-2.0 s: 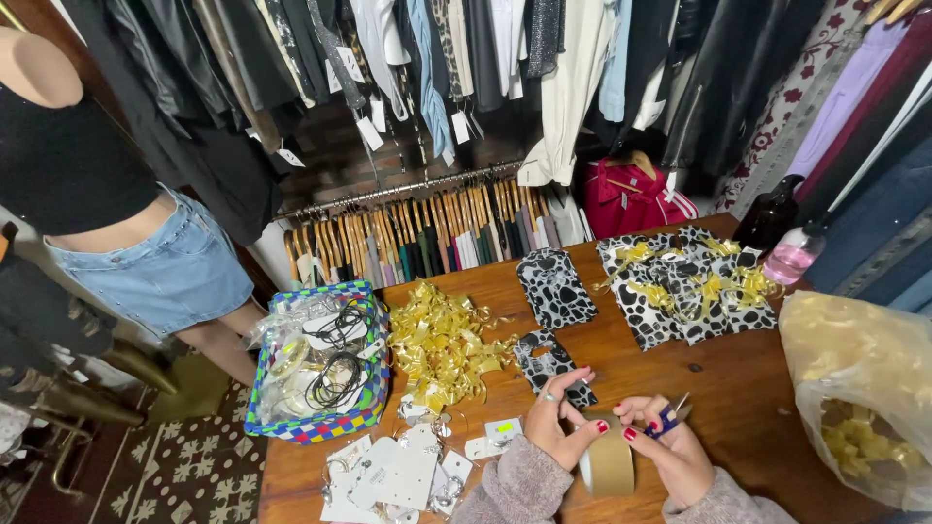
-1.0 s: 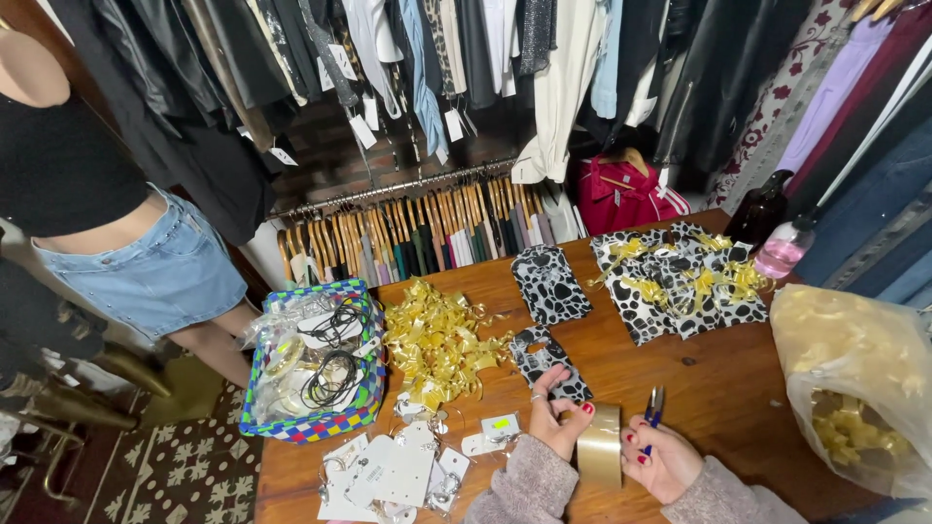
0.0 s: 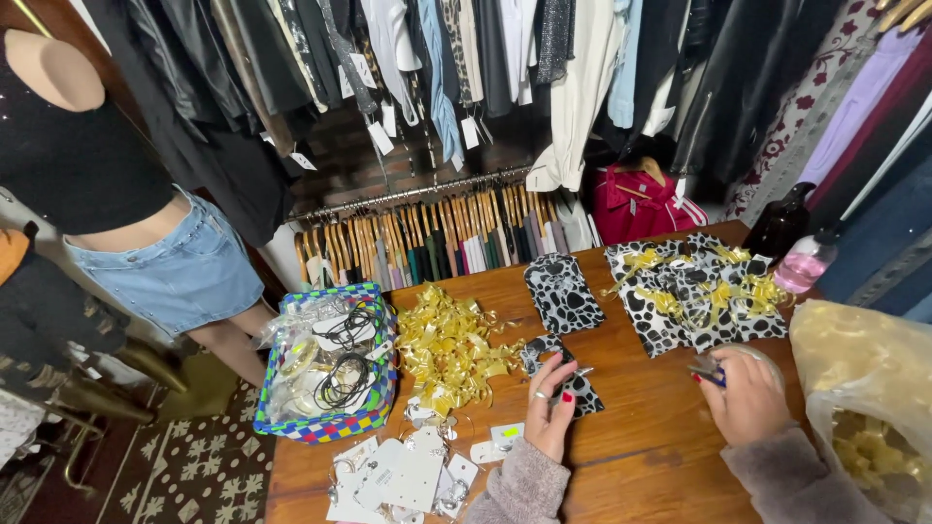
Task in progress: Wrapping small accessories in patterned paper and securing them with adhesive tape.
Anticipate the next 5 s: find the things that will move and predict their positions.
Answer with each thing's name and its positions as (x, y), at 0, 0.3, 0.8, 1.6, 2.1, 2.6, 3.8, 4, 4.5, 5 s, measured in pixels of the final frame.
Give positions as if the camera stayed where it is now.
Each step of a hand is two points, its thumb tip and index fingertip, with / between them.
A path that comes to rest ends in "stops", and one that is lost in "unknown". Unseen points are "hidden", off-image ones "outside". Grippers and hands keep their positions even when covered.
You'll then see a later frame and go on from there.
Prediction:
roll of adhesive tape: (748, 364) (737, 386) stops
blue thread snips: (708, 374) (650, 378) (662, 376) (625, 416) (619, 374) (628, 378) hidden hidden hidden hidden
black-and-white patterned gift bag: (562, 373) (562, 373) (562, 373) (551, 371) (549, 371) (552, 374) (540, 414) (536, 395) (550, 393) (550, 393)
gold ribbon bow: hidden hidden hidden hidden hidden hidden hidden (502, 345) (505, 354) (584, 317)
left hand: (570, 391)/(577, 365) (578, 401)/(584, 371) (555, 396)/(558, 425) (570, 397)/(580, 395) (586, 406)/(592, 404) (587, 406)/(590, 404) (584, 411)/(590, 416) (576, 405)/(583, 405) (498, 362)/(502, 363) (443, 356)/(443, 358)
right hand: (703, 379)/(708, 364) (604, 385)/(634, 397) (617, 372)/(627, 381) (596, 417)/(624, 424) (592, 415)/(616, 400) (615, 384)/(626, 404) (488, 359)/(469, 351) (500, 345)/(492, 334) (502, 348)/(509, 340) (581, 306)/(590, 297)

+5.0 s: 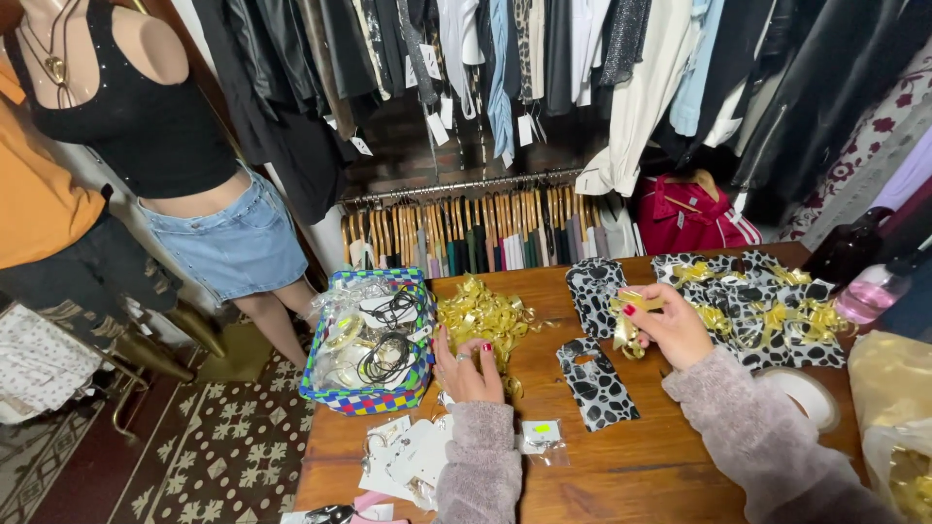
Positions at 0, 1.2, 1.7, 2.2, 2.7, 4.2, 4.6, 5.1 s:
black-and-white patterned gift bag: (596, 383) (596, 383) (596, 383) (596, 383) (596, 383) (596, 388) (688, 328) (804, 306)
gold ribbon bow: (631, 320) (580, 376) (581, 371) (578, 370) (596, 386) (595, 379) (691, 322) (815, 333)
left hand: (484, 345)/(483, 347) (578, 383)/(578, 379) (574, 378)/(576, 371) (566, 373)/(572, 368) (585, 384)/(589, 383) (614, 422)/(596, 401) (600, 394)/(597, 385) (603, 397)/(607, 393)
right hand: (628, 309)/(638, 301) (588, 390)/(589, 388) (588, 378)/(583, 365) (589, 406)/(573, 394) (597, 393)/(589, 378) (598, 388)/(599, 347) (690, 327)/(704, 292) (824, 331)/(815, 303)

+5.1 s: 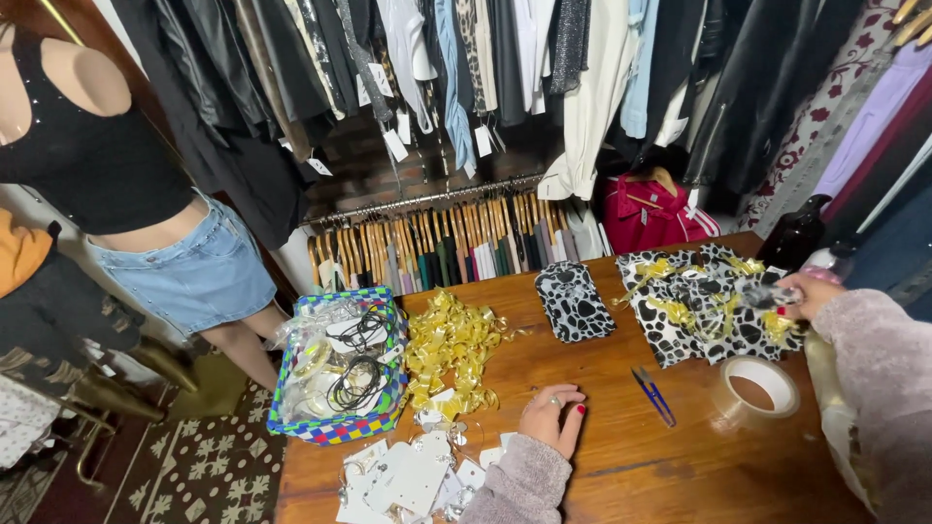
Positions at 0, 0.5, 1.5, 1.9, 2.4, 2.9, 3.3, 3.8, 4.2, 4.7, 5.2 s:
black-and-white patterned gift bag: (763, 295) (759, 322) stops
black-and-white patterned gift bag: hidden (569, 301) (568, 301) (567, 298) (578, 279) (584, 331) (645, 349) (628, 369) (581, 379) (568, 380) (567, 393)
black-and-white patterned gift bag: hidden hidden hidden hidden (562, 321) (527, 390) (511, 381) (524, 413) stops
left hand: (580, 402)/(583, 398) (580, 408)/(586, 403) (581, 410)/(588, 404) (581, 410)/(588, 403) (582, 407)/(587, 397) (559, 386)/(534, 366) (528, 379)/(492, 384) (537, 384)/(500, 361) (553, 394)/(549, 398) (575, 408)/(558, 415) (570, 401)/(558, 408)
right hand: (784, 317)/(774, 291) (586, 348)/(572, 330) (583, 348)/(576, 333) (582, 318)/(584, 323) (610, 270)/(607, 272) (614, 325)/(605, 305) (677, 347)/(668, 344) (676, 378)/(688, 368) (652, 392)/(651, 380) (581, 410)/(577, 397) (585, 406)/(578, 397)

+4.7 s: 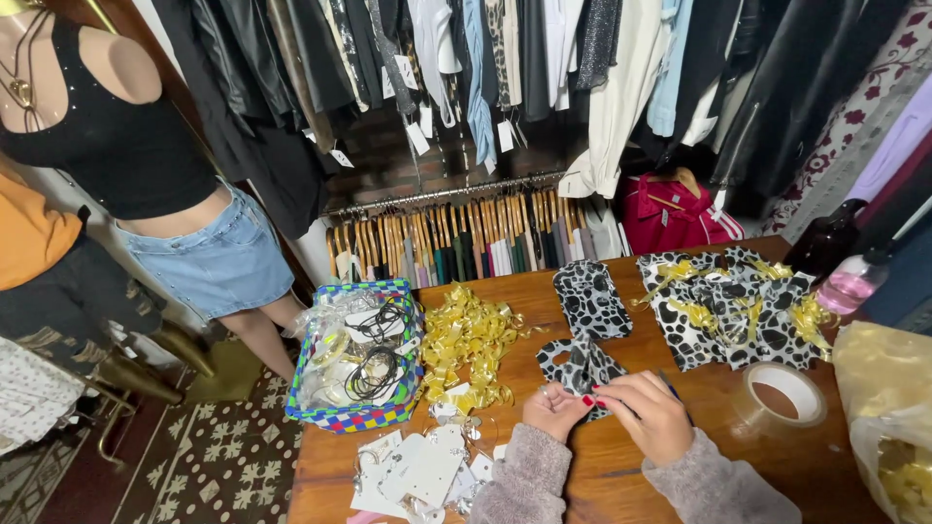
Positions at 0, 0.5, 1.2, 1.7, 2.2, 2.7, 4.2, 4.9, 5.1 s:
black-and-white patterned gift bag: (588, 371) (587, 385) (587, 408) (544, 360) (522, 357) (546, 366) (591, 420) (586, 386) (588, 384)
black-and-white patterned gift bag: (562, 367) (562, 367) (562, 367) (562, 367) (576, 389) (587, 301) stops
left hand: (594, 400)/(576, 407) (588, 393)/(576, 399) (598, 401)/(597, 406) (538, 369)/(532, 361) (511, 367)/(496, 356) (537, 367)/(532, 361) (573, 387)/(570, 371) (575, 380)/(575, 361) (572, 372)/(572, 354)
right hand: (600, 401)/(597, 388) (604, 398)/(597, 389) (625, 387)/(615, 377) (644, 382)/(633, 359) (580, 374)/(585, 371) (606, 297)/(616, 281) (580, 383)/(574, 379) (609, 407)/(594, 383) (606, 396)/(595, 387)

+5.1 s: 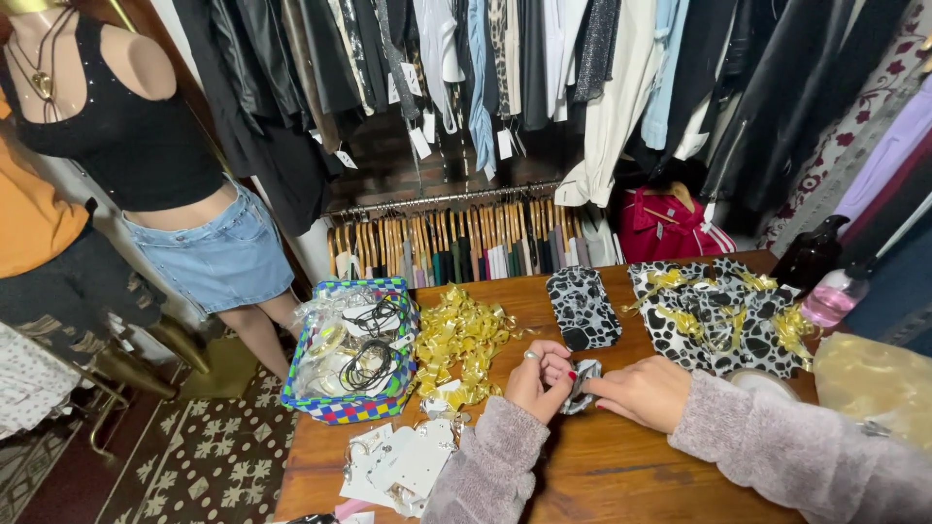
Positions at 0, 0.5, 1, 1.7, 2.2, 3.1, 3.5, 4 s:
black-and-white patterned gift bag: (581, 387) (585, 380) (591, 381) (594, 369) (588, 381) (564, 387) (575, 396) hidden
left hand: (566, 374)/(567, 357) (566, 366)/(570, 356) (581, 373)/(582, 360) (618, 415)/(565, 356) (580, 408)/(560, 350) (584, 414)/(548, 366) (593, 422)/(553, 374) (607, 440)/(571, 388)
right hand: (599, 401)/(589, 391) (608, 403)/(595, 386) (612, 374)/(602, 370) (592, 384)/(617, 394) (599, 411)/(573, 378) (668, 456)/(691, 470) (630, 421)/(610, 381) (502, 415)/(490, 405)

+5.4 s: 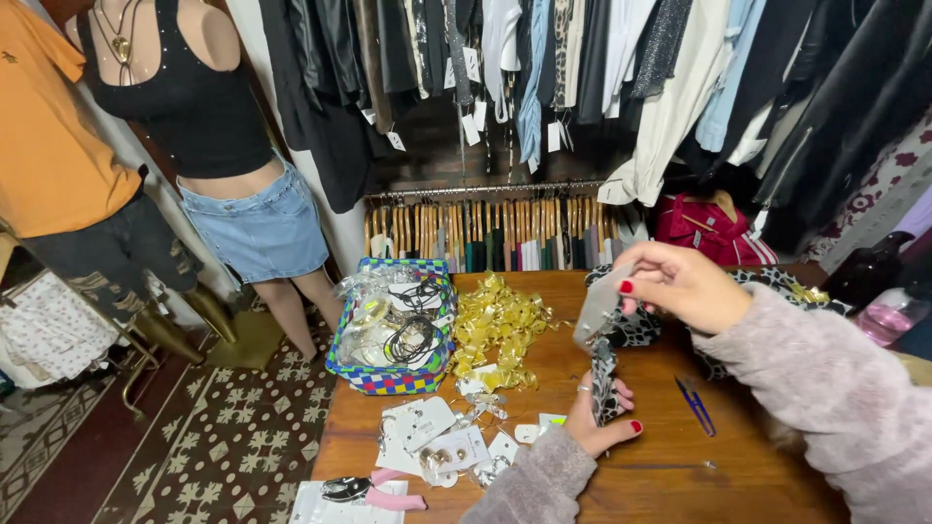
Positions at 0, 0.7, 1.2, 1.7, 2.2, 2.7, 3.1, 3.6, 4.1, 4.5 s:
black-and-white patterned gift bag: (603, 384) (592, 383) (624, 416) (631, 444) (635, 441) (645, 384) (643, 391) (638, 402) (640, 404) (627, 407)
white earring card: (603, 304) (675, 331) (683, 345) (696, 360) (671, 349) (663, 320) (677, 316) (669, 331) (667, 352) (653, 361)
left hand: (640, 424)/(619, 381) (633, 416)/(573, 357) (603, 403)/(605, 394) (599, 409)/(600, 374) (610, 399)/(608, 397) (629, 376)/(610, 356) (617, 386)/(619, 384) (608, 399)/(624, 388) (609, 391)/(631, 389) (623, 383)/(621, 377)
right hand: (622, 288)/(613, 282) (698, 320)/(693, 318) (695, 357)/(701, 313) (710, 350)/(699, 340) (694, 337)/(687, 322) (693, 314)/(690, 296) (712, 307)/(710, 290) (699, 323)/(693, 307) (692, 345)/(683, 327) (673, 348)/(661, 333)

